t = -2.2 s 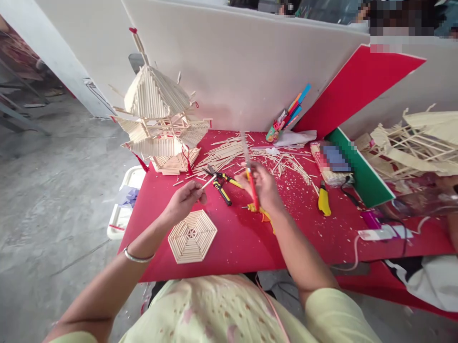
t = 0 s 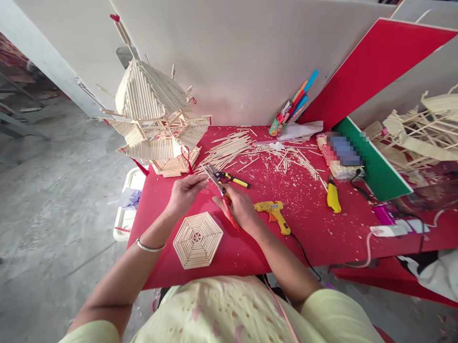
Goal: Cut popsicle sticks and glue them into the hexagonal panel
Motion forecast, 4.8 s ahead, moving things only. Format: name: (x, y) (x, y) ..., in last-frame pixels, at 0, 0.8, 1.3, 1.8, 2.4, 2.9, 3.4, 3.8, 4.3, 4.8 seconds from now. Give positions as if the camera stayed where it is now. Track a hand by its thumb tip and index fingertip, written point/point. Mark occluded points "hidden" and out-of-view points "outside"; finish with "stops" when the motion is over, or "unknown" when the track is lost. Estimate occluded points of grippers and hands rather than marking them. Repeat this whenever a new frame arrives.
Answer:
red and yellow scissors: (223, 195) (228, 190) (244, 178) (237, 179) stops
thin wooden stick: (205, 178) (205, 178) (190, 200) (193, 213) (194, 215) (193, 214) (193, 214) (193, 215) (193, 214) (195, 191)
left hand: (209, 182)/(209, 178) (208, 181)/(207, 177) (188, 204)/(190, 202) (184, 215)/(186, 217) (181, 218)/(184, 219) (180, 219)/(183, 220) (181, 218)/(183, 220) (181, 218)/(184, 219) (180, 218)/(184, 219) (188, 198)/(188, 198)
right hand: (214, 197)/(217, 189) (217, 193)/(222, 183) (240, 180)/(247, 168) (200, 212)/(198, 211) (202, 216)/(202, 208) (203, 215)/(202, 208) (203, 215)/(202, 210) (204, 213)/(201, 210) (203, 213)/(201, 210) (240, 185)/(239, 175)

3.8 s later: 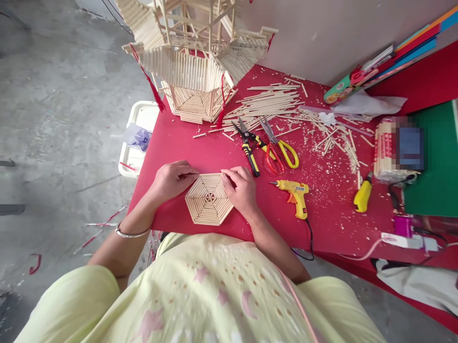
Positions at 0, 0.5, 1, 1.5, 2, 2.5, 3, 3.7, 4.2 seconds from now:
red and yellow scissors: (276, 146) (276, 146) (276, 144) (301, 134) stops
black and yellow snips: (248, 143) (248, 143) (248, 143) (248, 143) (257, 144) (251, 172) (234, 160) (236, 160) (237, 164)
thin wooden stick: (210, 174) (211, 174) (226, 148) (234, 141) (225, 137) (221, 138) (217, 140) (224, 143) (224, 147)
left hand: (197, 175)/(199, 177) (196, 174)/(199, 176) (216, 155)/(214, 154) (228, 148)/(223, 148) (221, 145)/(218, 145) (219, 144)/(217, 145) (219, 144)/(214, 146) (219, 148)/(219, 156) (223, 154)/(217, 163)
right hand: (223, 176)/(220, 172) (223, 176)/(220, 171) (275, 155)/(277, 143) (265, 154)/(272, 137) (256, 151)/(261, 152) (248, 198)/(242, 173) (239, 182)/(241, 151) stops

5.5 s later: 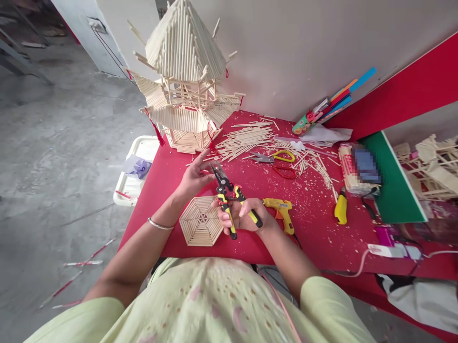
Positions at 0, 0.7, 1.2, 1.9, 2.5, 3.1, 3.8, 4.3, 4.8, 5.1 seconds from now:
red and yellow scissors: (276, 160) (268, 160) (275, 163) (224, 186) (226, 188) (237, 179) (263, 163) stops
black and yellow snips: (228, 195) (238, 161) stops
thin wooden stick: (210, 170) (210, 175) (209, 176) (202, 171) (202, 171) (199, 169) (202, 171) (213, 179) (207, 193) (207, 196)
left hand: (218, 176)/(216, 158) (215, 173)/(214, 171) (214, 171)/(213, 172) (209, 173)/(210, 170) (207, 173)/(209, 171) (206, 170)/(205, 170) (196, 162)/(193, 166) (207, 173)/(205, 175) (197, 192)/(197, 195) (195, 194)/(196, 198)
right hand: (242, 214)/(216, 207) (266, 159)/(271, 149) (281, 172)/(279, 153) (217, 197)/(222, 177) (218, 195)/(223, 181) (228, 185)/(236, 175) (257, 167)/(268, 159) (215, 181)/(211, 180) (217, 195)/(214, 191) (220, 202)/(218, 199)

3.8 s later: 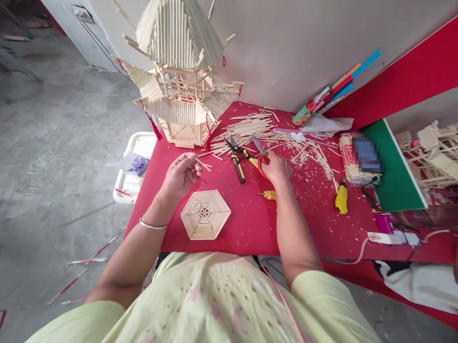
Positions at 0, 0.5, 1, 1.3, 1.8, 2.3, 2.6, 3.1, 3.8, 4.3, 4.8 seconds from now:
yellow hot glue gun: (270, 195) (270, 195) (270, 195) (270, 195) (270, 195) (270, 195) (270, 195) (270, 195) (281, 196) (225, 186) (222, 186)
thin wooden stick: (203, 165) (213, 173) (208, 187) (208, 190) (209, 190) (209, 190) (209, 190) (208, 190) (205, 180) (199, 179) (198, 179)
left hand: (196, 156)/(193, 160) (207, 167)/(206, 169) (198, 187)/(198, 190) (196, 189)/(196, 193) (199, 190)/(198, 193) (199, 190)/(197, 193) (198, 191)/(197, 193) (198, 191)/(199, 194) (201, 184)/(199, 187) (195, 185)/(193, 190) (196, 185)/(193, 190)
right hand: (258, 160)/(268, 152) (216, 175)/(212, 174) (218, 189)/(215, 185) (221, 196)/(219, 193) (221, 196)/(219, 194) (221, 196)/(218, 194) (221, 196)/(218, 194) (220, 197)/(219, 192) (280, 208)/(283, 201) (224, 195)/(232, 188) (223, 195)/(228, 188)

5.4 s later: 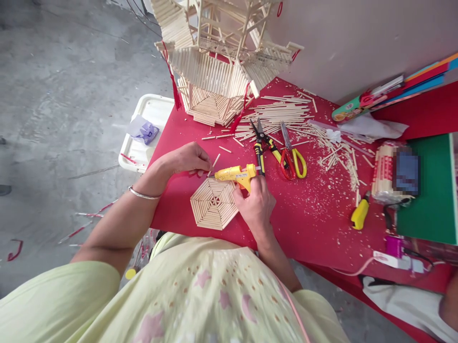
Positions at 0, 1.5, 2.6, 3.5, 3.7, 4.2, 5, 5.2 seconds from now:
yellow hot glue gun: (239, 175) (238, 176) (251, 179) (261, 182) (263, 182) (276, 185) (279, 190) (279, 190)
thin wooden stick: (214, 164) (210, 212) (220, 214) (220, 214) (220, 214) (222, 193) (220, 175) (219, 177)
left hand: (212, 171)/(206, 175) (209, 218)/(206, 225) (210, 215)/(208, 222) (210, 215)/(208, 222) (210, 215)/(207, 222) (215, 200)/(211, 202) (213, 171)/(214, 175) (214, 173)/(213, 177)
right hand: (240, 186)/(246, 180) (241, 186)/(246, 178) (255, 191)/(258, 184) (265, 194)/(268, 189) (265, 195)/(268, 189) (269, 192)/(280, 191) (220, 215)/(217, 203) (220, 214)/(218, 202)

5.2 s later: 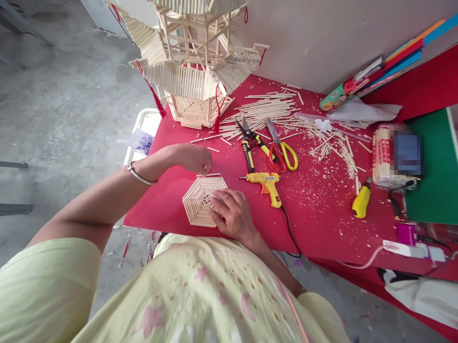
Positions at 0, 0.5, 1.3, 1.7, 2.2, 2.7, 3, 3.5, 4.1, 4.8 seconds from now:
left hand: (203, 172)/(203, 177) (203, 174)/(203, 177) (205, 173)/(208, 178) (205, 173)/(207, 178) (204, 173)/(207, 179) (204, 173)/(206, 179) (210, 174)/(209, 178) (211, 175)/(209, 179) (212, 175)/(209, 179) (202, 176)/(201, 177)

